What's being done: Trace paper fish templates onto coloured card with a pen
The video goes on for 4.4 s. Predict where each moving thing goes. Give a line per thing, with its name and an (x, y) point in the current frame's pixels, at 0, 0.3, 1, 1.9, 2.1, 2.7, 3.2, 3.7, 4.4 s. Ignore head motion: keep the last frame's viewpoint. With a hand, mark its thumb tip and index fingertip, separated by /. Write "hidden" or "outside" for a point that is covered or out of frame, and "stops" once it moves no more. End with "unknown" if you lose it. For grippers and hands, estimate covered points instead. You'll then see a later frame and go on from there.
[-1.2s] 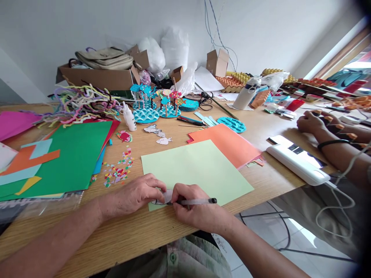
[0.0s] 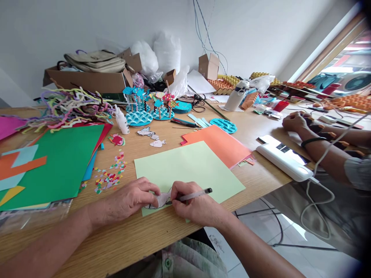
translucent pen with black ends: (190, 196) (191, 190) (192, 191) (199, 193) (200, 194) (203, 194) (203, 195) (204, 197) (198, 195)
left hand: (153, 199)/(158, 211) (152, 199)/(157, 211) (152, 199)/(169, 202) (147, 198)/(170, 203) (146, 198)/(172, 202) (145, 199)/(175, 202) stops
right hand: (179, 203)/(174, 204) (180, 198)/(176, 199) (180, 197)/(178, 198) (187, 199)/(184, 200) (188, 199)/(185, 200) (191, 200)/(188, 201) (191, 200)/(189, 201) (191, 200)/(189, 202) (184, 197)/(183, 198)

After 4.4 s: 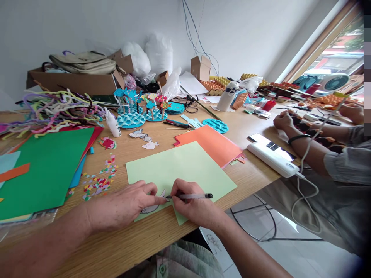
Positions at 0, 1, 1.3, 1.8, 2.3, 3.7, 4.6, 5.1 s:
translucent pen with black ends: (190, 196) (188, 193) (188, 191) (187, 191) (186, 191) (187, 189) (183, 193) (190, 191)
right hand: (177, 199)/(175, 201) (175, 195)/(173, 196) (176, 194)/(174, 195) (175, 191)/(173, 192) (176, 192)/(174, 192) (174, 192)/(172, 193) (171, 197)/(167, 198) (173, 191)/(172, 194)

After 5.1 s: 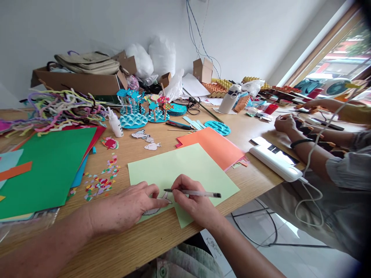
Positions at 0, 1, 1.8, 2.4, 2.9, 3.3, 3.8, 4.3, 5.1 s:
translucent pen with black ends: (192, 193) (187, 209) (185, 195) (179, 196) (170, 193) (166, 194) (176, 192) (179, 192) (166, 193)
white paper fish template: (155, 209) (158, 203) (158, 202) (157, 201) (151, 202) (148, 204) (153, 204) (155, 203) (147, 205)
left hand: (140, 205)/(170, 207) (145, 214)/(159, 208) (145, 215)/(162, 206) (144, 218)/(163, 205) (143, 229)/(160, 208) (141, 230)/(160, 209) (139, 233)/(158, 210) (141, 232)/(157, 211) (140, 229)/(159, 210)
right hand: (175, 193)/(175, 196) (172, 198)/(168, 201) (172, 197)/(169, 199) (167, 198)/(163, 200) (159, 198)/(154, 200) (156, 200)/(152, 202) (165, 196)/(160, 198) (168, 196)/(163, 198) (156, 200)/(152, 202)

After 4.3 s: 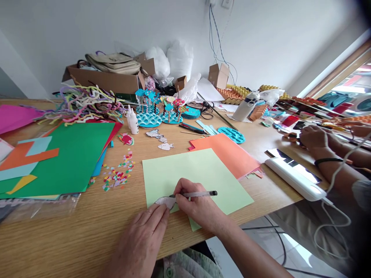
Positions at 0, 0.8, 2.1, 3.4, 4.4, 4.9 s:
translucent pen with black ends: (194, 195) (181, 194) (188, 208) (181, 216) (180, 216) (178, 217)
white paper fish template: (167, 202) (160, 203) (163, 203) (159, 204) stops
left hand: (153, 228)/(169, 211) (154, 225)/(171, 209) (154, 228)/(171, 210) (158, 197)/(158, 208) (154, 199)/(158, 207) (154, 200)/(161, 206)
right hand: (182, 197)/(178, 199) (169, 199)/(166, 200) (174, 196)/(171, 198) (165, 211)/(160, 212) (164, 211)/(158, 212) (162, 213)/(158, 216)

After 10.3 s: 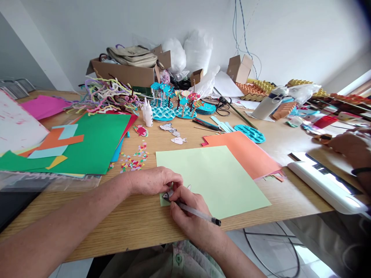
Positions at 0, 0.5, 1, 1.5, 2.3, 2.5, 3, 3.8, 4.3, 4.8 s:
translucent pen with black ends: (192, 211) (191, 212) (192, 213) (200, 213) (233, 207) (222, 205) (203, 202) (202, 203) (217, 192) (217, 194)
white paper fish template: (170, 193) (170, 193) (171, 194) (173, 196) (178, 195) (179, 195) (182, 194) (181, 195) (180, 170) (174, 136)
left hand: (169, 189)/(176, 196) (168, 189)/(177, 195) (168, 189)/(177, 195) (168, 189)/(177, 195) (165, 187)/(178, 195) (164, 188)/(178, 196) (166, 194)/(177, 189) (166, 201)/(176, 194) (169, 172)/(176, 167) (168, 139)/(174, 134)
right hand: (176, 204)/(172, 205) (175, 205)/(171, 207) (176, 205)/(173, 207) (182, 207)/(180, 209) (208, 194)/(206, 196) (207, 193)/(198, 187) (197, 197)/(186, 185) (201, 200)/(190, 188) (206, 181)/(206, 173) (205, 179)/(201, 178)

